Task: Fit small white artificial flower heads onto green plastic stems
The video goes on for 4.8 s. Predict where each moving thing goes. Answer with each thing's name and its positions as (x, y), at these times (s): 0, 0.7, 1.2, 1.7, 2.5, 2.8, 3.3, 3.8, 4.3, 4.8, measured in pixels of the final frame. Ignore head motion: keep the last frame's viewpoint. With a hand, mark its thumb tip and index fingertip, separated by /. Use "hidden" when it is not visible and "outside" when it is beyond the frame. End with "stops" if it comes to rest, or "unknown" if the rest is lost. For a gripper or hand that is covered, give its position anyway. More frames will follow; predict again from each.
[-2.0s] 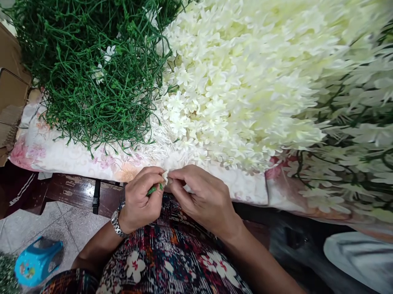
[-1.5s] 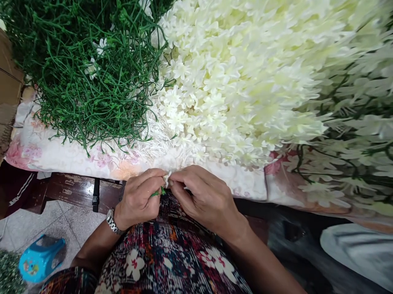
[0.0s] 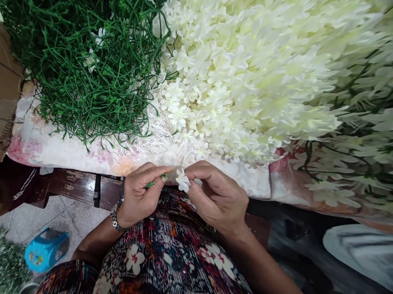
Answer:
green forked plastic stem: (154, 182) (164, 188) (167, 189) (167, 187) (151, 182) (149, 183) (156, 186) (157, 185) (160, 185) (158, 182)
small white flower head: (182, 180) (178, 179) (179, 179) (178, 180) (169, 176) (170, 181) (172, 181) (172, 182) (171, 179) (177, 179)
left hand: (165, 179)/(176, 172) (161, 183)/(176, 177) (164, 185)/(173, 187) (164, 184)/(174, 187) (162, 180)/(169, 184) (163, 183)/(166, 189) (164, 183)/(171, 187) (164, 183)/(169, 189) (163, 182)/(166, 190) (163, 182)/(173, 176)
right hand: (187, 183)/(184, 181) (186, 182)/(182, 182) (186, 182)/(181, 183) (183, 182)/(180, 182) (186, 187)/(181, 178) (183, 190)/(173, 182) (179, 185)/(175, 182) (178, 185)/(175, 184) (177, 183)/(173, 182) (181, 184)/(177, 182)

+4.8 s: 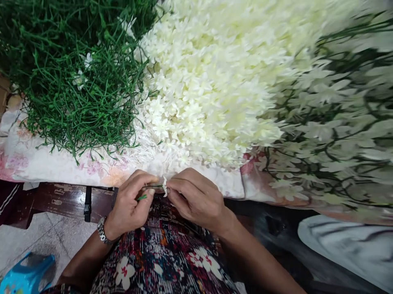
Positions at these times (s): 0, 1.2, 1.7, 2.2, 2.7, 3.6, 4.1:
green forked plastic stem: (147, 191) (144, 187) (137, 185) (138, 186) (148, 194) (152, 193) hidden
small white flower head: (165, 187) (161, 199) (153, 192) (155, 193) (167, 202) (170, 213) hidden
small white flower head: hidden (166, 177) (156, 172) (158, 174) (161, 178) (179, 184) (177, 196)
left hand: (152, 190)/(160, 184) (161, 181)/(161, 185) (146, 177)/(150, 181) (148, 179)/(150, 183) (156, 185)/(161, 188) (155, 183)/(161, 175) (166, 193)/(173, 172)
right hand: (169, 191)/(164, 189) (181, 173)/(172, 169) (176, 169)/(172, 171) (184, 174)/(181, 174) (168, 179)/(166, 181) (181, 185)/(180, 185) (179, 194)/(175, 196)

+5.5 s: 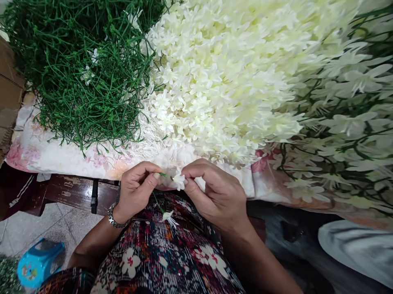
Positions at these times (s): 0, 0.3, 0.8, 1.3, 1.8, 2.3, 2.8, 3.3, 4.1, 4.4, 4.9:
green forked plastic stem: (157, 193) (154, 196) (158, 190) (160, 188) (161, 182) (158, 183) (164, 180) (167, 182) (149, 200) (153, 197) (153, 197)
small white flower head: (169, 217) (159, 221) (152, 218) (153, 217) (158, 214) (163, 212) (162, 208) (161, 209) (158, 228) (163, 224) (165, 221)
small white flower head: (179, 180) (175, 181) (172, 181) (173, 178) (171, 174) (167, 172) (173, 176) (173, 179) (165, 177) (166, 173) (164, 172)
left hand: (160, 175)/(163, 175) (160, 176)/(163, 177) (162, 179)/(165, 182) (163, 177)/(166, 183) (163, 175)/(167, 181) (161, 173)/(164, 178) (164, 178)/(169, 180) (165, 180)/(170, 185) (160, 175)/(160, 178) stops
right hand: (184, 181)/(182, 181) (183, 183)/(178, 184) (181, 184)/(174, 184) (180, 178)/(176, 179) (177, 175)/(175, 175) (172, 173)/(171, 175) (182, 180)/(177, 171) (178, 184)/(172, 179) (172, 179)/(168, 181) (175, 174)/(170, 178) (170, 174)/(166, 176)

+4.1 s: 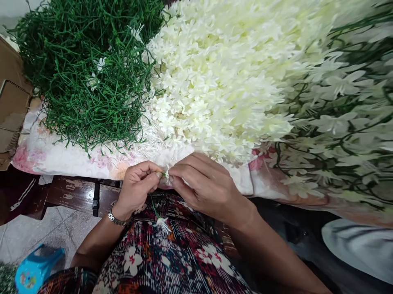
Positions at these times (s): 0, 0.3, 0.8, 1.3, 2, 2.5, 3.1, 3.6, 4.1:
green forked plastic stem: (154, 198) (157, 194) (157, 194) (164, 179) (163, 193) (164, 185) (166, 182) (166, 179) (151, 182)
small white flower head: (162, 224) (168, 220) (169, 217) (181, 197) (174, 196) (169, 196) (169, 193) (170, 191) (169, 195)
small white flower head: (168, 175) (169, 171) (167, 170) (169, 173) (172, 191) (171, 184) (171, 181) (170, 177) (158, 183)
left hand: (163, 173)/(163, 177) (166, 171)/(165, 176) (163, 170)/(165, 175) (163, 175)/(167, 181) (163, 194)/(168, 201) (164, 186)/(169, 194) (165, 182)/(171, 189) (165, 180)/(171, 189) (155, 182)/(156, 186)
right hand: (175, 177)/(171, 178) (178, 172)/(173, 175) (172, 172)/(169, 174) (179, 176)/(170, 176) (179, 195)/(174, 194) (179, 185)/(174, 188) (178, 182)/(174, 185) (175, 179)/(172, 184) (178, 190)/(169, 185)

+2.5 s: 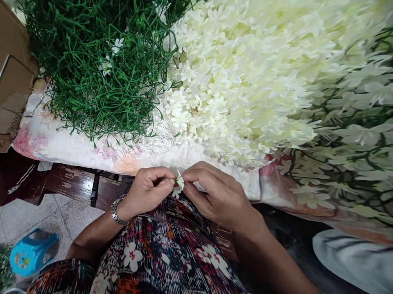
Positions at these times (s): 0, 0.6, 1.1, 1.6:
green forked plastic stem: (172, 182) (173, 179) (173, 176) (159, 177)
small white flower head: (180, 181) (180, 178) (179, 174) (168, 179)
left hand: (171, 183)/(176, 191) (173, 178)/(178, 186) (172, 177)/(177, 186) (164, 178)/(163, 182)

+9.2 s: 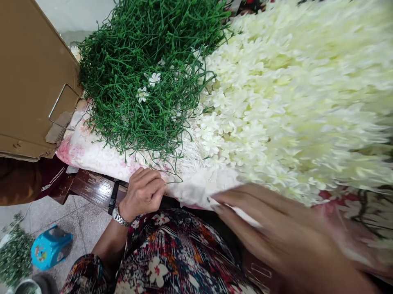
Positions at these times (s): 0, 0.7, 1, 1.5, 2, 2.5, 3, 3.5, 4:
green forked plastic stem: (174, 178) (174, 180) (185, 187) (214, 198) (166, 167) (173, 176) (183, 177) (175, 179) (174, 175)
small white flower head: hidden hidden hidden hidden hidden hidden (226, 181) (205, 183) (204, 183)
left hand: (162, 186)/(164, 189) (160, 175)/(169, 170) (150, 169)/(159, 165) (182, 212)/(190, 194) (183, 175)/(185, 181) (198, 180)/(196, 179) (217, 185)/(213, 176) (200, 183)/(195, 185) (203, 182)/(190, 186)
right hand: (213, 208)/(206, 198) (183, 191)/(176, 187) (198, 197)/(189, 193) (224, 211)/(225, 204) (218, 191)/(216, 184) (229, 164)/(223, 168) (238, 186)/(234, 185) (245, 178)/(235, 172) (247, 188)/(241, 183)

